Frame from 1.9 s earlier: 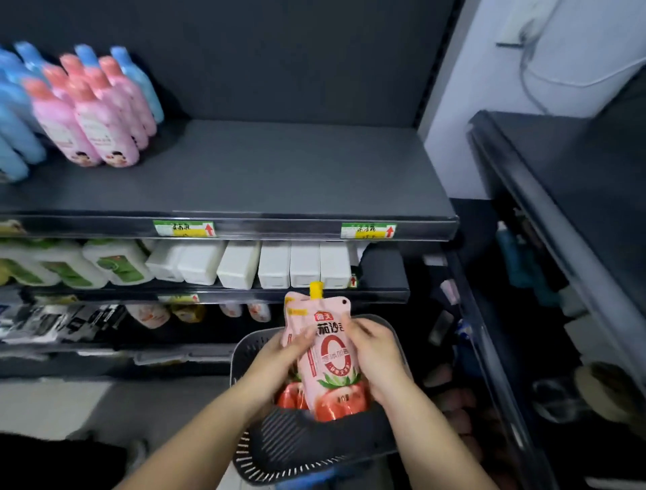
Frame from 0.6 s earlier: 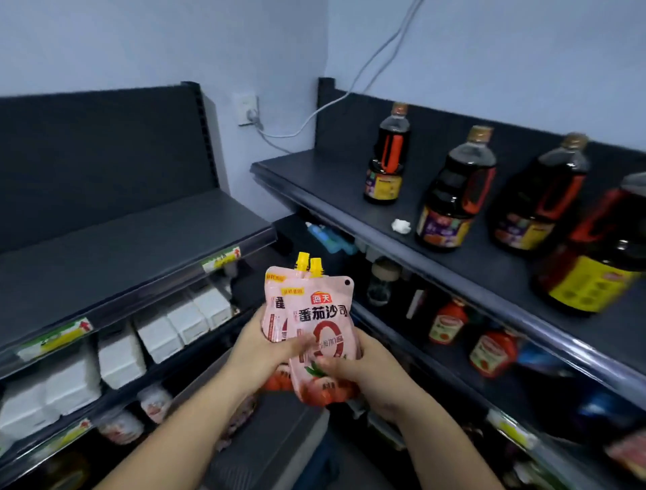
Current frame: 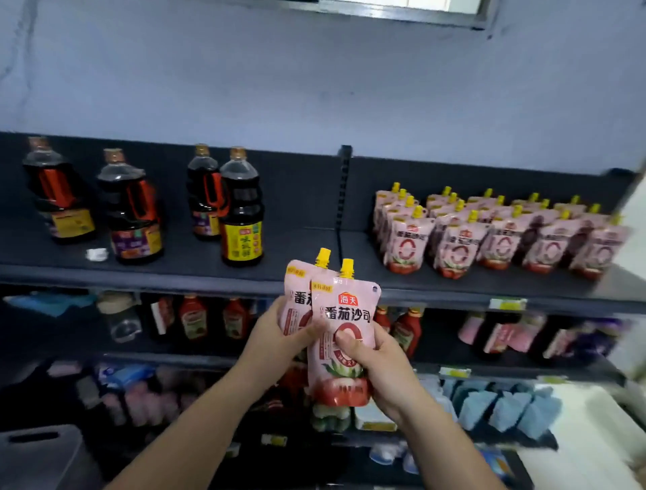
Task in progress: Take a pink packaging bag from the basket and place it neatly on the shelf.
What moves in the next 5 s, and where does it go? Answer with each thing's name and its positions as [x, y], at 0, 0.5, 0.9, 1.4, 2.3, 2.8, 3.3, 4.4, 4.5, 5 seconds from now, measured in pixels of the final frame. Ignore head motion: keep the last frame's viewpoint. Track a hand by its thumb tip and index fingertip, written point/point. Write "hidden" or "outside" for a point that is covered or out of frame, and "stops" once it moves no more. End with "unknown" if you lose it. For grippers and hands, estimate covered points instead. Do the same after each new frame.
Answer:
pink ketchup pouch with yellow cap: [343, 341] [593, 336] [584, 277] [564, 248] [562, 259] [567, 261] [568, 260] [583, 255] [583, 255] hidden
pink ketchup pouch with yellow cap: [301, 319] [530, 313] [530, 263] [526, 240] [523, 254] [511, 256] stops
left hand: [329, 322]/[319, 301] [558, 322]/[543, 298] [539, 266]/[541, 256] [534, 249]/[535, 241] [530, 272]/[511, 255] [513, 273]/[501, 254] [511, 274]/[498, 256] [493, 285]/[478, 268] [482, 287]/[468, 271] [347, 312]/[326, 298]
right hand: [334, 339]/[335, 323] [584, 333]/[563, 317] [572, 274]/[572, 264] [555, 250]/[557, 242] [555, 278]/[556, 257] [562, 279]/[559, 264] [564, 279]/[559, 266] [556, 288]/[560, 274] [541, 288]/[545, 273] [381, 297]/[375, 279]

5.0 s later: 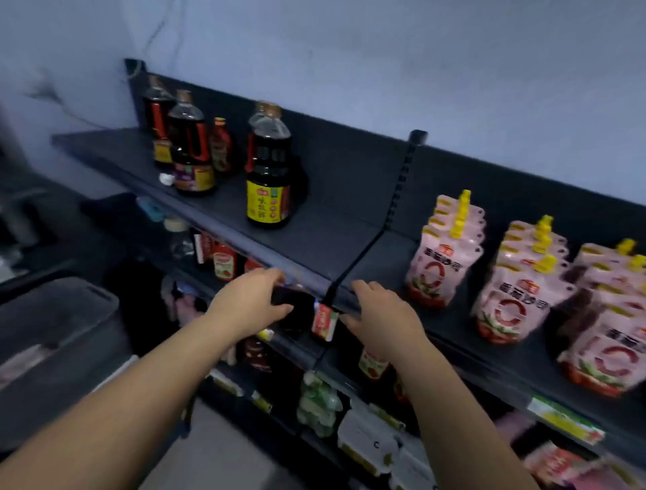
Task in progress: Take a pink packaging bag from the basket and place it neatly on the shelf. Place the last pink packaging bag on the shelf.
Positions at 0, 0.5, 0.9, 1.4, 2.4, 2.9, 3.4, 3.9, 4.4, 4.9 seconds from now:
pink ketchup pouch with yellow cap: [22, 364] [22, 364] [22, 364] [22, 364] [7, 374] outside outside outside outside outside
left hand: [292, 306]/[283, 282] [82, 290]/[56, 276] outside outside outside outside [9, 381]/[9, 381] outside outside/[2, 347] outside
right hand: [339, 309]/[350, 287] [143, 277]/[143, 259] [52, 287]/[43, 271] outside [40, 370]/[1, 367] [27, 387]/[20, 380] outside/[18, 371] outside/[8, 389] outside outside

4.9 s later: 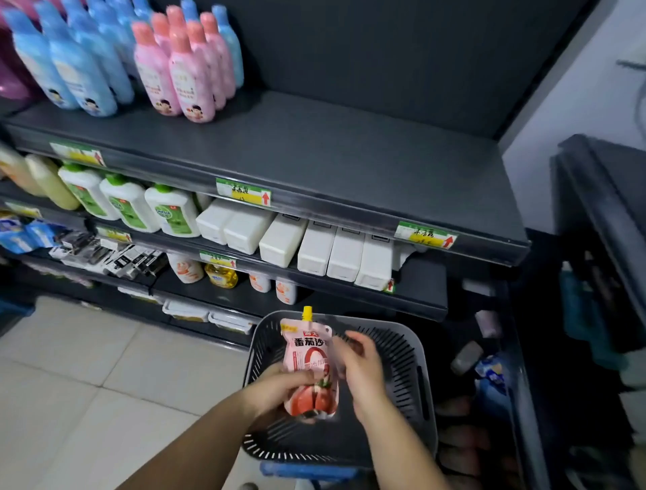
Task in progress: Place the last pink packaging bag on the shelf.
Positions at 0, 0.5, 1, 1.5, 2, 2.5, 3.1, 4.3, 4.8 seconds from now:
pink ketchup pouch with yellow cap: [310, 368] [330, 355] [315, 338] [318, 345] [325, 335] [328, 326] [360, 335] [419, 344] outside
left hand: [326, 385]/[322, 377] [345, 387]/[340, 371] [334, 345]/[339, 344] [341, 365]/[343, 357] [334, 396]/[342, 360] [331, 323]/[341, 331] [350, 304]/[372, 327] [401, 366]/[409, 327] outside
right hand: [333, 342]/[338, 338] [364, 317]/[353, 327] [328, 379]/[333, 332] [347, 372]/[349, 333] [352, 390]/[360, 341] [347, 380]/[356, 356] [368, 340]/[366, 324] [469, 332]/[443, 347] outside

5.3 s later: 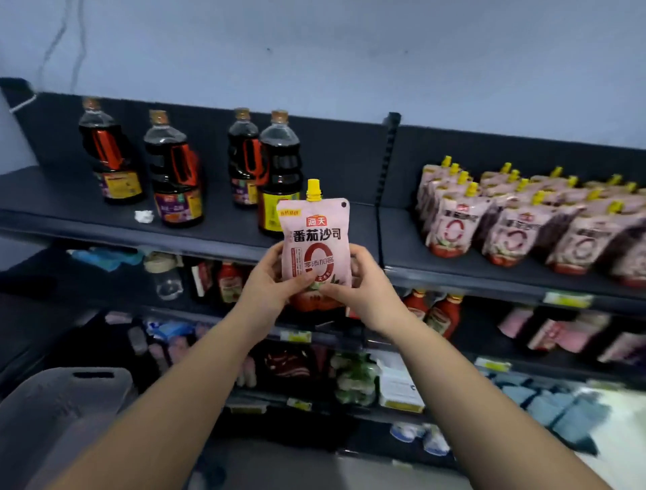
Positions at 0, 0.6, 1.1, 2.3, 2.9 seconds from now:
pink ketchup pouch with yellow cap: [316, 254] [586, 275] outside outside outside
left hand: [317, 275]/[303, 245] [583, 302]/[564, 265] outside outside outside
right hand: [319, 288]/[333, 251] [590, 311]/[611, 277] outside outside outside

